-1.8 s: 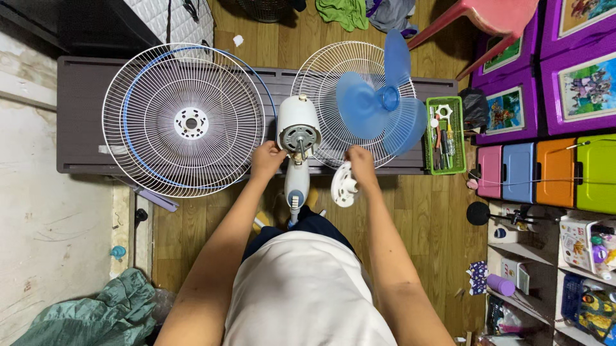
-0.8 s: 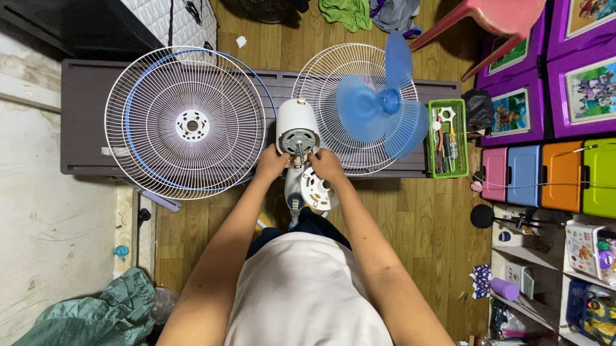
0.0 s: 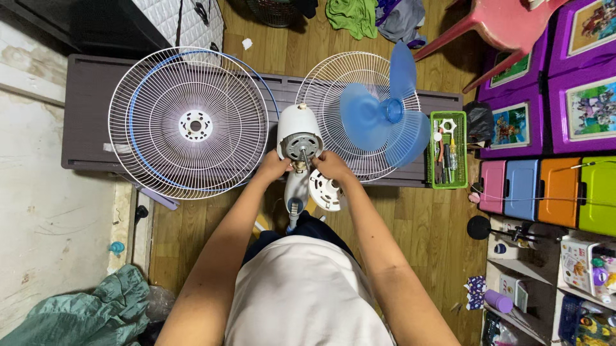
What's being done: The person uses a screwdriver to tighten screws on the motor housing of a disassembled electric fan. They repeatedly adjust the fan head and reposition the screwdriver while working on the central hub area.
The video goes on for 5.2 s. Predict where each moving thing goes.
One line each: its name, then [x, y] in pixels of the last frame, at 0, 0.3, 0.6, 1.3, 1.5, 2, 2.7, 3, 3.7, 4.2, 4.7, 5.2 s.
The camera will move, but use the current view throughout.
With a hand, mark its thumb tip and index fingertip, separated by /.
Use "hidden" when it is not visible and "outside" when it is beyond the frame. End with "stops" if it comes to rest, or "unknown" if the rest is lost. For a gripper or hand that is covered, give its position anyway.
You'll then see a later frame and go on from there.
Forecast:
white round slotted motor cover: [325, 191] [323, 193] [326, 197] [324, 200] [323, 202] [324, 201] [303, 157] [303, 154] [303, 152] [302, 152] stops
left hand: [289, 159]/[290, 152] [287, 157]/[284, 151] [290, 163]/[288, 150] [281, 117]/[287, 128] [293, 111]/[295, 121] [303, 118]/[289, 117] stops
right hand: [314, 160]/[314, 166] [310, 161]/[311, 167] [314, 165]/[317, 173] [312, 167]/[316, 175] [312, 168]/[316, 175] [324, 163]/[320, 166] [337, 136]/[325, 150] [332, 149]/[329, 148] [322, 156]/[327, 151] [317, 154]/[325, 151] [301, 151]/[329, 133] [288, 147]/[316, 124]

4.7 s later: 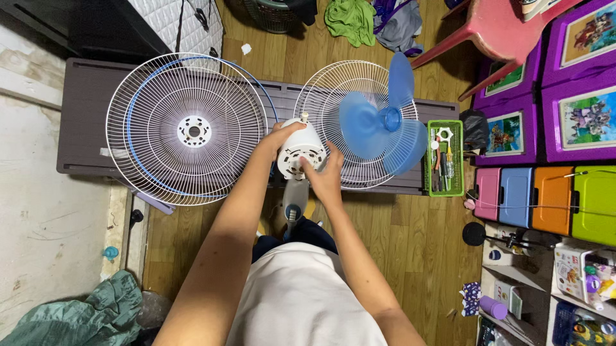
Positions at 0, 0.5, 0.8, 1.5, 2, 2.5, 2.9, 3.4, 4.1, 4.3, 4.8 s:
left hand: [305, 126]/[285, 126] [304, 126]/[285, 126] [304, 125]/[286, 125] [303, 124]/[287, 124] [301, 125]/[283, 125] [301, 125]/[286, 124] [300, 125]/[285, 124] [301, 124]/[300, 131] stops
right hand: [302, 160]/[330, 142] [289, 155]/[317, 133] [287, 155]/[316, 132] [316, 153]/[319, 139] [318, 152]/[324, 146] [315, 151]/[322, 139] [315, 148]/[317, 141] [312, 174]/[317, 164] [307, 174]/[315, 168] [308, 174]/[314, 172] [308, 173]/[314, 173]

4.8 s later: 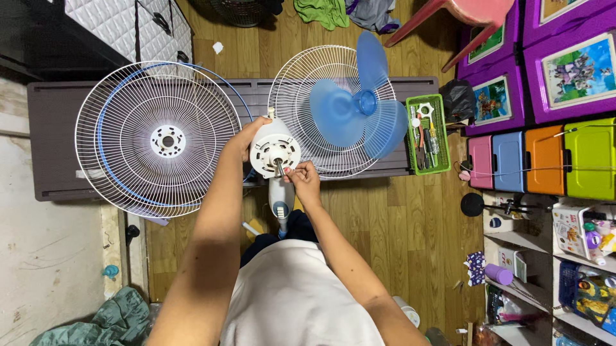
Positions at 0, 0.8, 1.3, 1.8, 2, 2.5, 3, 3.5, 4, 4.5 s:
left hand: [270, 120]/[274, 129] [269, 122]/[272, 128] [269, 119]/[274, 131] [272, 121]/[276, 129] [272, 120]/[277, 129] [272, 118]/[269, 125] [245, 127]/[246, 122] [243, 145]/[241, 132] [301, 179]/[307, 163] [373, 191]/[382, 181]
right hand: [287, 170]/[294, 169] [285, 169]/[289, 168] [281, 177]/[291, 158] [267, 175]/[289, 162] [267, 175]/[290, 166] [277, 177]/[292, 161] [302, 162]/[306, 150] [325, 167]/[322, 160] [330, 193]/[328, 185] [376, 201]/[375, 195]

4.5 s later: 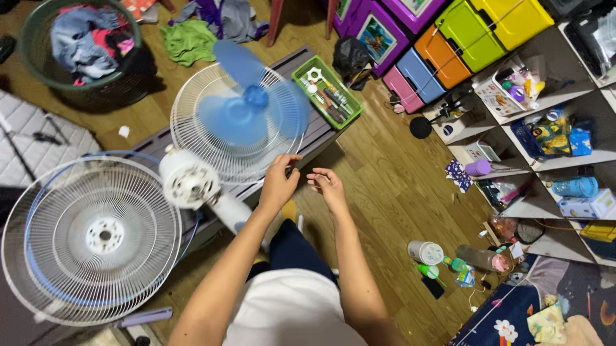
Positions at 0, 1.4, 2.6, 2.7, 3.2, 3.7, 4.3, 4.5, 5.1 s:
clear and yellow handled screwdriver: [338, 95] [338, 95] [338, 95] [338, 95] [336, 97] [344, 109] [332, 131] [324, 134] [362, 124]
left hand: [295, 169]/[298, 157] [311, 114]/[312, 106] [306, 113]/[305, 113] [306, 111]/[306, 110] [304, 114]/[305, 112] [304, 117]/[303, 114] [267, 150]/[267, 144] [260, 158]/[259, 154] [254, 158]/[255, 156]
right hand: [318, 174]/[314, 170] [321, 111]/[322, 111] [334, 117]/[341, 104] [326, 125]/[338, 110] [336, 114]/[339, 112] [354, 128]/[352, 128] [348, 130]/[347, 132] [342, 129]/[339, 133] [357, 116]/[357, 123]

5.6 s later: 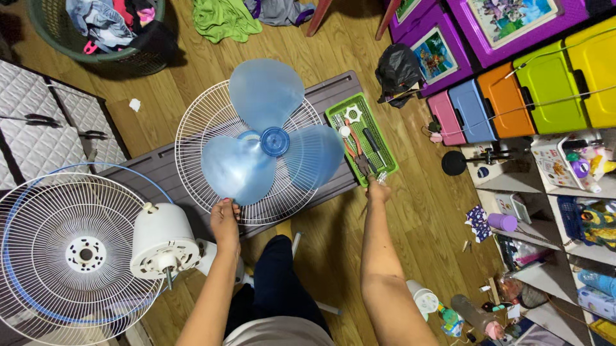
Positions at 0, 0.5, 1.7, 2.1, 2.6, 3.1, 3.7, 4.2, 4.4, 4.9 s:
clear and yellow handled screwdriver: [380, 180] [384, 187] [400, 214] [409, 229] [409, 228] [406, 224] [396, 221] [304, 213] [287, 212] [271, 219]
green plastic tool basket: [362, 139] [370, 147] [384, 158] [397, 171] [398, 168] [396, 164] [366, 167] [253, 182] [244, 186] [234, 193]
white wire front fan grille: [249, 152] [247, 151] [274, 133] [275, 134] [279, 133] [298, 134] [301, 135] [317, 136] stops
blue three-blade fan propeller: [274, 141] [272, 140] [300, 120] [305, 119] [312, 116] [332, 118] [325, 120] [343, 126] stops
left hand: [228, 201]/[232, 202] [227, 220]/[225, 218] [233, 191]/[220, 175] [217, 154]/[207, 134] [223, 153]/[218, 130] [244, 156]/[239, 134] [238, 141]/[234, 132] [134, 209]/[131, 209] [112, 239]/[107, 235] [109, 262]/[103, 260]
right hand: [369, 172]/[371, 180] [376, 180]/[376, 184] [388, 207]/[390, 209] [398, 221]/[399, 224] [398, 220]/[399, 223] [396, 216]/[397, 218] [382, 213]/[385, 219] [290, 211]/[293, 213] [275, 209]/[278, 209] [261, 211]/[264, 211]

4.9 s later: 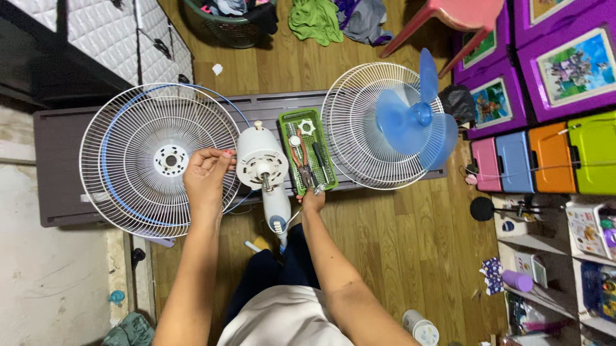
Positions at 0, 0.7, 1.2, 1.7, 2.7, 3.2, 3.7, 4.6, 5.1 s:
clear and yellow handled screwdriver: [317, 192] [342, 185] [302, 170] [278, 166] stops
left hand: [227, 154]/[222, 152] [252, 179]/[245, 174] [254, 176]/[248, 165] [255, 172]/[249, 157] [265, 172]/[259, 168] [265, 171]/[259, 168] [265, 169]/[260, 167] stops
right hand: [310, 183]/[312, 183] [334, 184]/[331, 188] [296, 177]/[297, 161] [276, 171]/[274, 153] [277, 167]/[275, 151] stops

